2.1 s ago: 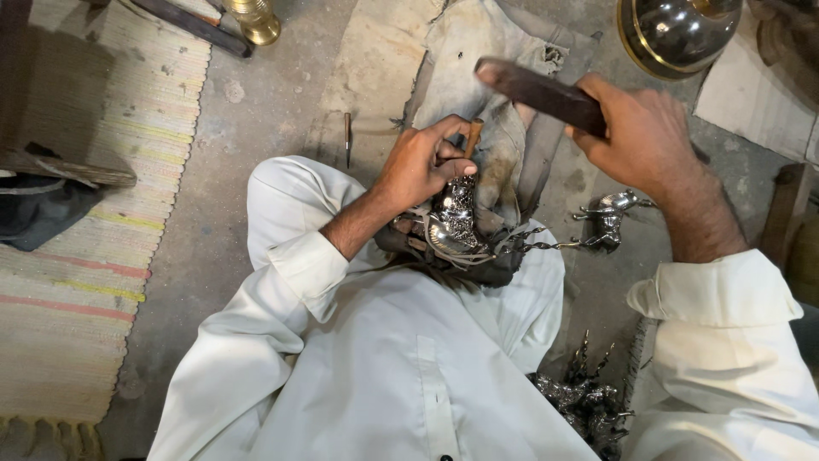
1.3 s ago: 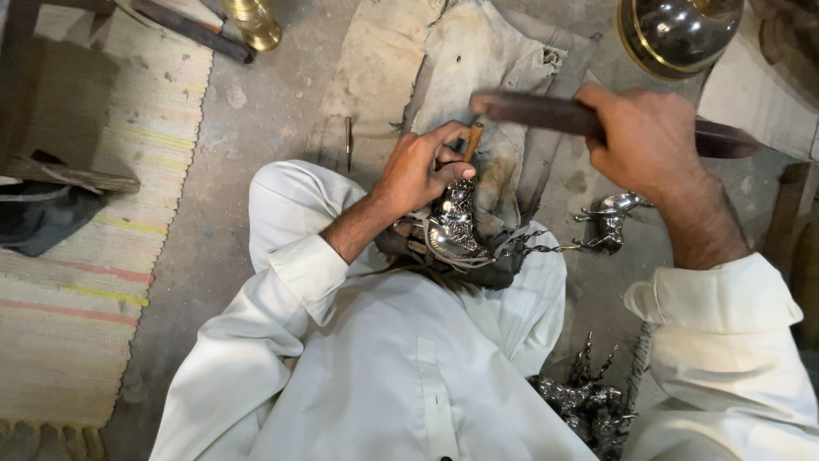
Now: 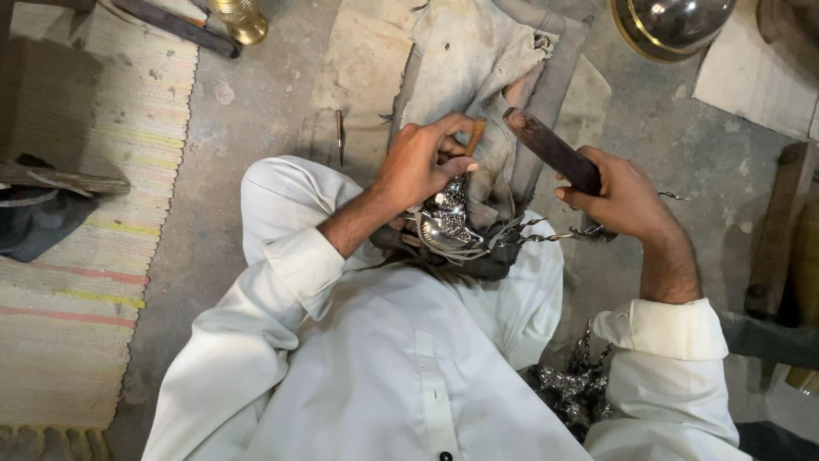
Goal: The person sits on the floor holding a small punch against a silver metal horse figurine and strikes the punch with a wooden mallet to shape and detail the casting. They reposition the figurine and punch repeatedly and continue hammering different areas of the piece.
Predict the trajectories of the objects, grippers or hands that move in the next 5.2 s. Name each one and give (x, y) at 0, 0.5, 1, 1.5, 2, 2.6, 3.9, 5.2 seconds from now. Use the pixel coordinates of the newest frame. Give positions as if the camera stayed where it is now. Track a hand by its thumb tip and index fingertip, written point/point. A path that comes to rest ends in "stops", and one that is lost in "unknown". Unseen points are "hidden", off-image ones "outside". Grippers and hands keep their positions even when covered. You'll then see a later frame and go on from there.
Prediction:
dark wooden mallet stick: (573, 168) (566, 134) (628, 92) (601, 94) (609, 101) (575, 147) (582, 150) (549, 266)
small orange-handled punch: (472, 142) (449, 146) (448, 144) (451, 143) (450, 144) (483, 150) (481, 149) hidden
left hand: (475, 165)/(478, 122) (458, 163)/(443, 133) (459, 160)/(440, 134) (461, 159)/(444, 134) (460, 162)/(443, 132) (480, 173)/(487, 136) (478, 172)/(487, 134) (508, 420)/(507, 408)
right hand: (561, 197)/(574, 181) (556, 148)/(565, 119) (590, 104)/(575, 76) (585, 125)/(569, 80) (588, 127)/(569, 90) (563, 169)/(579, 150) (577, 170)/(585, 141) (526, 236)/(529, 246)

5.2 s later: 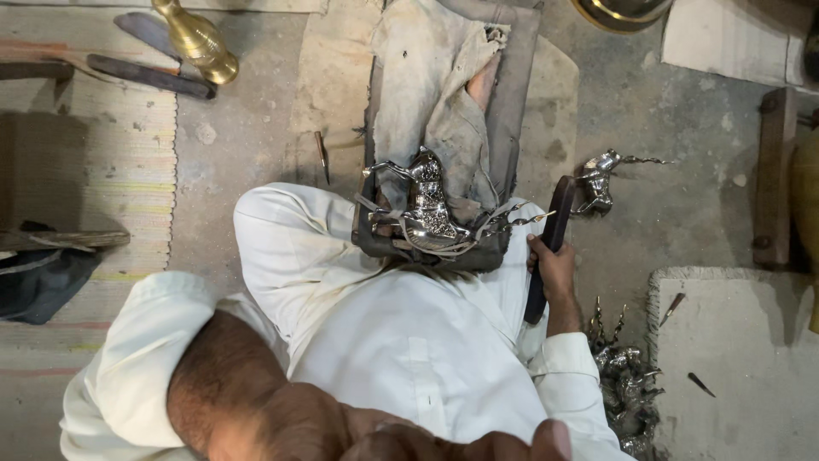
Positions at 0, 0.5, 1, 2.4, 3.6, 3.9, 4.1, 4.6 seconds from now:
dark wooden mallet stick: (549, 250) (553, 246) (542, 249) (505, 254) (523, 254) (520, 255) (525, 250) (522, 233)
small orange-handled punch: hidden hidden (382, 168) (351, 212) (353, 149) (366, 140) (389, 128) (461, 167)
silver engraved animal figurine: (429, 202) (429, 202) (429, 202) (429, 202) (429, 202) (429, 202) (411, 207) (411, 212)
left hand: (511, 402)/(506, 389) (534, 403)/(537, 385) (370, 157)/(389, 117) (378, 215)/(375, 193) (359, 162)/(364, 136) (376, 157)/(376, 133) (402, 154)/(403, 125) (446, 188)/(460, 166)
right hand: (521, 224)/(526, 234) (525, 221)/(530, 231) (521, 219)/(520, 228) (477, 238)/(478, 245) (503, 237)/(505, 246) (500, 241)/(502, 250) (509, 243)/(505, 237) (500, 242)/(498, 218)

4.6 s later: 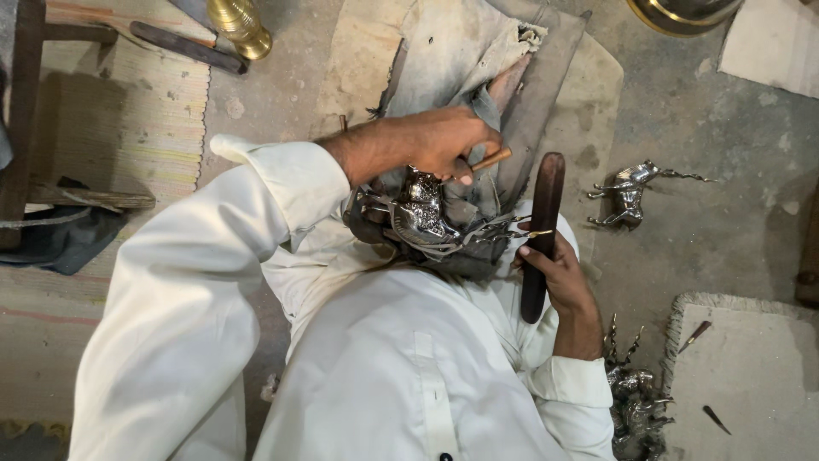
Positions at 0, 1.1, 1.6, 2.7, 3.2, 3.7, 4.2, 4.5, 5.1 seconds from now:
dark wooden mallet stick: (541, 238) (552, 213) (537, 213) (536, 217) (551, 200) (567, 202) (550, 204) (549, 208) (558, 162)
small orange-handled punch: (484, 164) (482, 169) (481, 169) (482, 172) (481, 159) (483, 161) (482, 165) (488, 131) (445, 148)
left hand: (466, 184)/(483, 163) (462, 188)/(474, 170) (459, 187)/(467, 174) (459, 187)/(469, 171) (463, 183)/(475, 159) (462, 182)/(475, 157) (460, 183)/(480, 164) (473, 156)/(491, 128) (448, 162)/(443, 135)
right hand: (516, 245)/(518, 221) (527, 227)/(539, 203) (526, 236)/(534, 217) (531, 247)/(544, 221) (541, 220)/(555, 200) (538, 222)/(552, 205) (542, 229)/(553, 208) (548, 235)/(559, 210) (545, 174)/(567, 159)

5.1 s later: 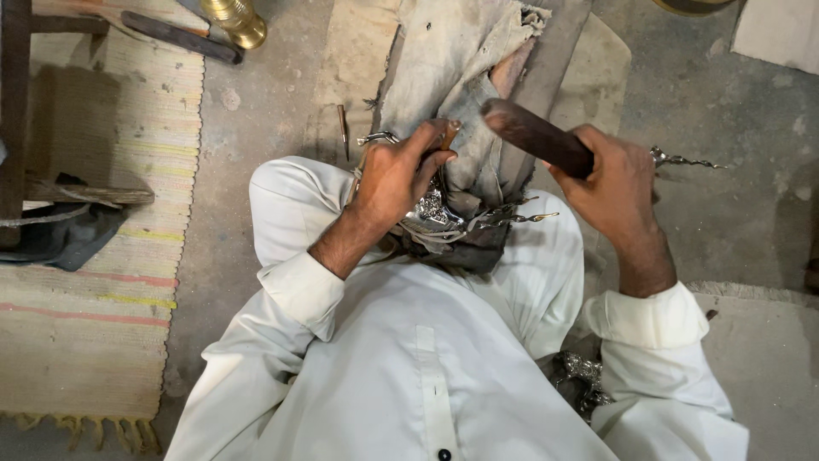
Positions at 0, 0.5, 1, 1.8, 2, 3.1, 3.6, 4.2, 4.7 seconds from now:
dark wooden mallet stick: (563, 150) (574, 109) (597, 104) (562, 123) (552, 137) (576, 114) (617, 85) (556, 136) (582, 121)
small orange-handled punch: (447, 138) (445, 134) (445, 136) (451, 113) (464, 128) (469, 130) (470, 129) (473, 138) (471, 136)
left hand: (449, 152)/(444, 124) (448, 150)/(436, 130) (449, 149)/(438, 121) (451, 141)/(452, 100) (461, 155)/(466, 117) (463, 158)/(474, 117) (462, 155)/(472, 114) (469, 164)/(476, 121) (466, 160)/(475, 117)
right hand: (549, 163)/(572, 147) (571, 120)/(574, 104) (572, 111)/(581, 96) (548, 158)/(569, 137) (539, 169)/(556, 152) (567, 145)/(584, 130) (573, 134)/(590, 113) (547, 158)/(566, 145) (566, 150)/(582, 137)

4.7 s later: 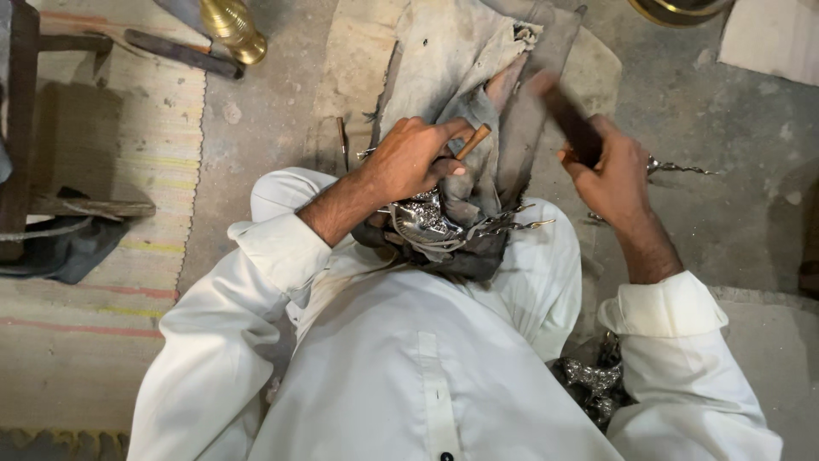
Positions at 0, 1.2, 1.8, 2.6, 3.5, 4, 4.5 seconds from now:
dark wooden mallet stick: (576, 131) (563, 159) (560, 166) (559, 170) (559, 173) (567, 189) (561, 192)
small orange-handled punch: (468, 146) (467, 134) (476, 158) (478, 157) (465, 140) (480, 173) (481, 172)
left hand: (464, 170)/(472, 128) (466, 161)/(468, 122) (466, 182)/(475, 144) (466, 182)/(474, 149) (459, 166)/(465, 130) (466, 196)/(489, 158) (465, 194)/(485, 160)
right hand: (561, 159)/(576, 146) (560, 181)/(569, 162) (551, 179)/(566, 169) (549, 181)/(563, 169) (547, 202)/(557, 185) (541, 200)/(555, 191) (555, 203)/(565, 188)

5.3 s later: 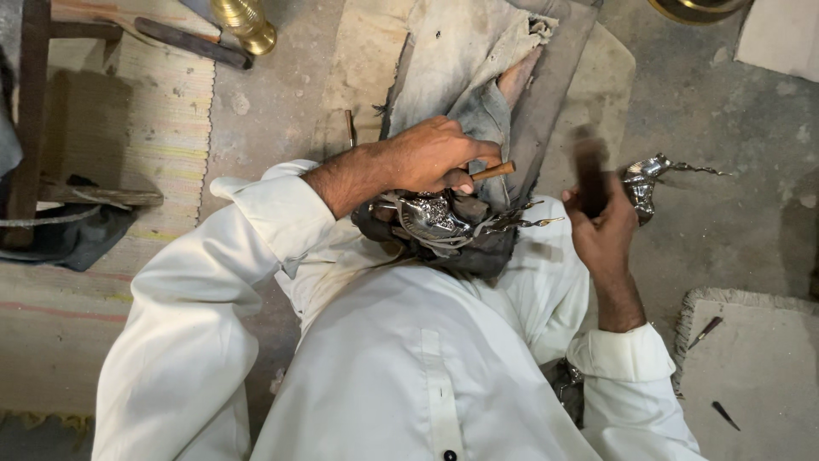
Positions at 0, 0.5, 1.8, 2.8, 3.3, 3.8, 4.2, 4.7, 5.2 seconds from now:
dark wooden mallet stick: (592, 183) (619, 173) (580, 105) (580, 98) (583, 74) (584, 107) (603, 111) (590, 115) (586, 105)
small orange-handled punch: (488, 173) (487, 168) (437, 155) (443, 152) (444, 152) (446, 153) (446, 156) (453, 153) (456, 154)
left hand: (471, 193)/(493, 164) (471, 191)/(493, 156) (447, 171)/(428, 151) (450, 170)/(434, 142) (452, 170)/(435, 141) (451, 169)/(440, 140) (450, 171)/(442, 143) (456, 171)/(446, 142) (458, 172)/(450, 141)
right hand: (566, 198)/(580, 190) (573, 194)/(590, 179) (573, 120)/(566, 98) (574, 113)/(580, 91) (574, 111)/(579, 87) (583, 125)/(579, 101) (588, 126)/(583, 104) (589, 126)/(593, 108) (580, 124)/(594, 109)

